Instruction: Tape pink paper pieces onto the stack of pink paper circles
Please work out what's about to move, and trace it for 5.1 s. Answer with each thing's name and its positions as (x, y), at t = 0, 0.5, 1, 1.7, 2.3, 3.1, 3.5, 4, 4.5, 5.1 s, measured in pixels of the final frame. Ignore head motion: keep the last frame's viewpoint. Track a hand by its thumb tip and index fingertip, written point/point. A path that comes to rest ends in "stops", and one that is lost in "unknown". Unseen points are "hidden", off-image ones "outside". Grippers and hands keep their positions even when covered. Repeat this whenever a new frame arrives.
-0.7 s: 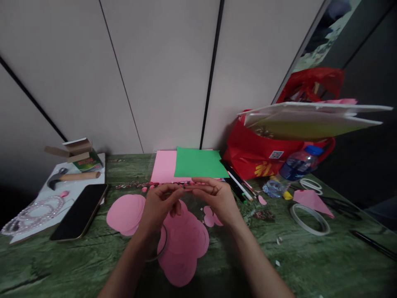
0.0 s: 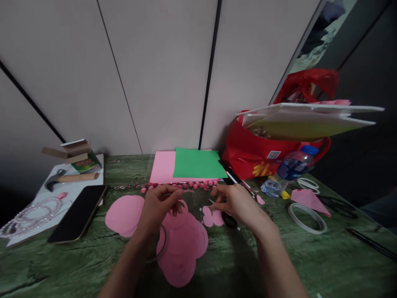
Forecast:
pink paper spiral strip: (183, 201) (186, 202) (184, 202) (185, 203) (186, 202) (188, 205) (188, 205) (187, 203) (189, 206) (190, 214)
left hand: (183, 191)/(181, 198) (187, 194)/(184, 201) (186, 193)/(184, 200) (187, 194)/(185, 199) (187, 193)/(185, 200) (190, 196)/(188, 202) (190, 195)/(191, 201) (187, 193)/(188, 198) (193, 197)/(193, 204) (196, 207)/(203, 214)
right hand: (212, 204)/(209, 198) (206, 196)/(203, 196) (193, 200)/(192, 189) (194, 198)/(194, 190) (193, 202)/(193, 189) (193, 198)/(198, 189) (193, 204)/(195, 188) (195, 195)/(192, 185) (193, 201)/(197, 190) (190, 217)/(195, 197)

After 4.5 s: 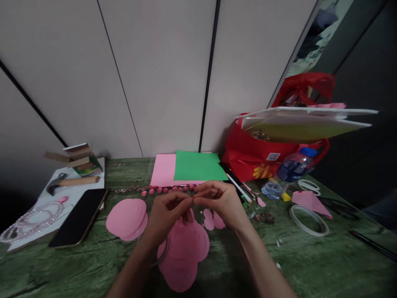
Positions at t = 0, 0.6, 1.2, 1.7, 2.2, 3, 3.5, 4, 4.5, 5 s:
left hand: (194, 199)/(194, 206) (197, 209)/(205, 216) (194, 202)/(192, 215) (189, 196)/(193, 210) (188, 194)/(192, 194) (188, 195)/(191, 201) (186, 193)/(189, 201) (187, 194)/(189, 204) (185, 193)/(188, 194) (186, 194)/(191, 192)
right hand: (194, 203)/(198, 192) (191, 219)/(196, 199) (189, 217)/(188, 198) (191, 198)/(186, 194) (196, 192)/(190, 190) (193, 197)/(197, 195) (196, 194)/(193, 188) (194, 196)/(198, 193) (197, 193)/(196, 190) (197, 193)/(199, 191)

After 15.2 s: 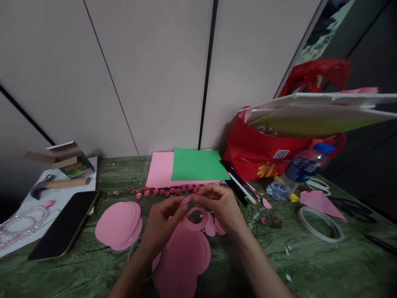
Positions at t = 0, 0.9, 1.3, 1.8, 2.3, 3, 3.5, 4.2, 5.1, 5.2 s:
pink paper spiral strip: (194, 213) (193, 209) (191, 209) (191, 208) (190, 208) (190, 207) (187, 207) (184, 209) (181, 203) (180, 209)
left hand: (189, 205)/(192, 202) (185, 201)/(187, 204) (187, 203)/(190, 205) (187, 203)/(190, 204) (187, 202)/(190, 204) (188, 204)/(191, 207) (186, 204)/(190, 206) (184, 202)/(187, 206) (193, 212)/(191, 196) (194, 215)/(193, 200)
right hand: (194, 198)/(198, 196) (194, 197)/(192, 191) (192, 199)/(196, 196) (192, 200)/(196, 195) (192, 199)/(194, 194) (189, 202)/(194, 198) (190, 199)/(189, 196) (181, 214)/(183, 194) (187, 199)/(190, 184) (185, 204)/(185, 188)

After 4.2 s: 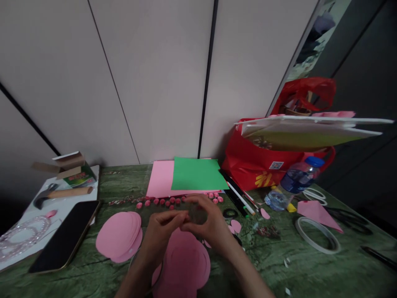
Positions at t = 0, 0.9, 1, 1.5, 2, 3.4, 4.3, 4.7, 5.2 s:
pink paper spiral strip: (185, 221) (182, 215) (181, 221) (184, 216) (174, 215) (185, 217) (180, 212) stops
left hand: (185, 214)/(189, 218) (194, 224)/(192, 207) (195, 227)/(194, 211) (191, 219)/(189, 221) (174, 205)/(175, 209) (192, 221)/(190, 217) (180, 209)/(180, 209) (180, 210)/(178, 205) (183, 212)/(182, 206)
right hand: (183, 225)/(184, 206) (188, 211)/(191, 196) (186, 216)/(186, 200) (188, 211)/(184, 203) (180, 220)/(181, 220) (185, 212)/(188, 205) (174, 218)/(174, 224) (180, 213)/(183, 219) (185, 208)/(182, 210)

